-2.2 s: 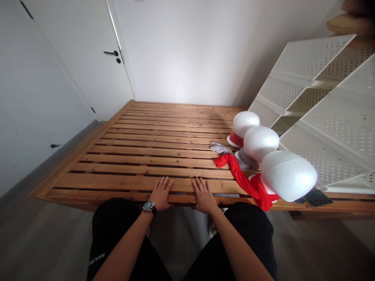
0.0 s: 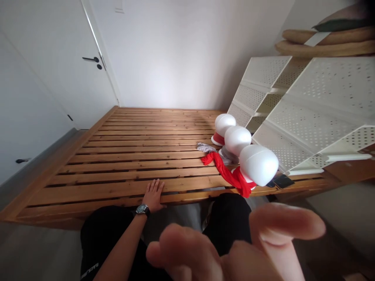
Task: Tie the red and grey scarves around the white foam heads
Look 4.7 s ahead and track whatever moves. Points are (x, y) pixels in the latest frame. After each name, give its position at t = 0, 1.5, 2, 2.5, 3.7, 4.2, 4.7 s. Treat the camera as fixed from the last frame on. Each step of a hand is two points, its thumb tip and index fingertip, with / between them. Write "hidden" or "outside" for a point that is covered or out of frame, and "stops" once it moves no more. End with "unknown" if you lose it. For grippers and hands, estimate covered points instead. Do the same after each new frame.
white foam head: (258, 165) (259, 163) (261, 163) (263, 164) (180, 168) stops
bright red scarf: (227, 173) (227, 173) (227, 173) (227, 174) (174, 208) (174, 203) (173, 205)
left hand: (164, 206)/(163, 183) (165, 203)/(163, 182) (165, 204)/(164, 182) (165, 204)/(164, 183) (179, 195)/(178, 198) (178, 193)/(179, 196) (178, 196)/(178, 196)

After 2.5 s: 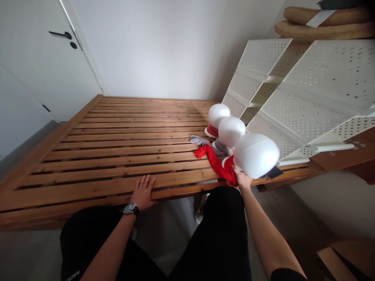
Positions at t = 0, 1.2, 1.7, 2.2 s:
white foam head: (255, 156) (171, 163) stops
bright red scarf: (219, 168) (164, 205) (164, 200) (163, 202)
left hand: (156, 200)/(154, 178) (170, 191)/(169, 194) (169, 189)/(170, 192) (169, 192)/(169, 191)
right hand: (233, 164)/(240, 160) (163, 181)/(172, 173) (175, 188)/(177, 187) (174, 187)/(178, 192)

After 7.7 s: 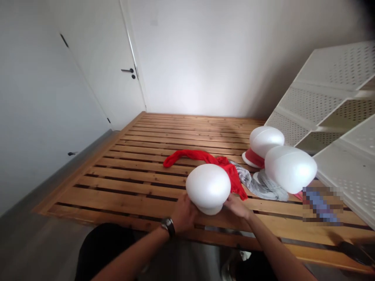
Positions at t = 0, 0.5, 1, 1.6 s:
white foam head: (208, 188) (191, 198) (169, 187) (146, 137)
left hand: (195, 212)/(194, 192) (198, 222)/(196, 204) (175, 208)/(166, 196) (154, 151)/(147, 147)

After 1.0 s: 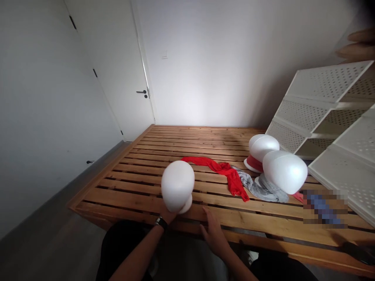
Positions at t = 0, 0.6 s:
white foam head: (178, 187) (157, 145)
left hand: (183, 205)/(175, 195) (164, 157)/(158, 154)

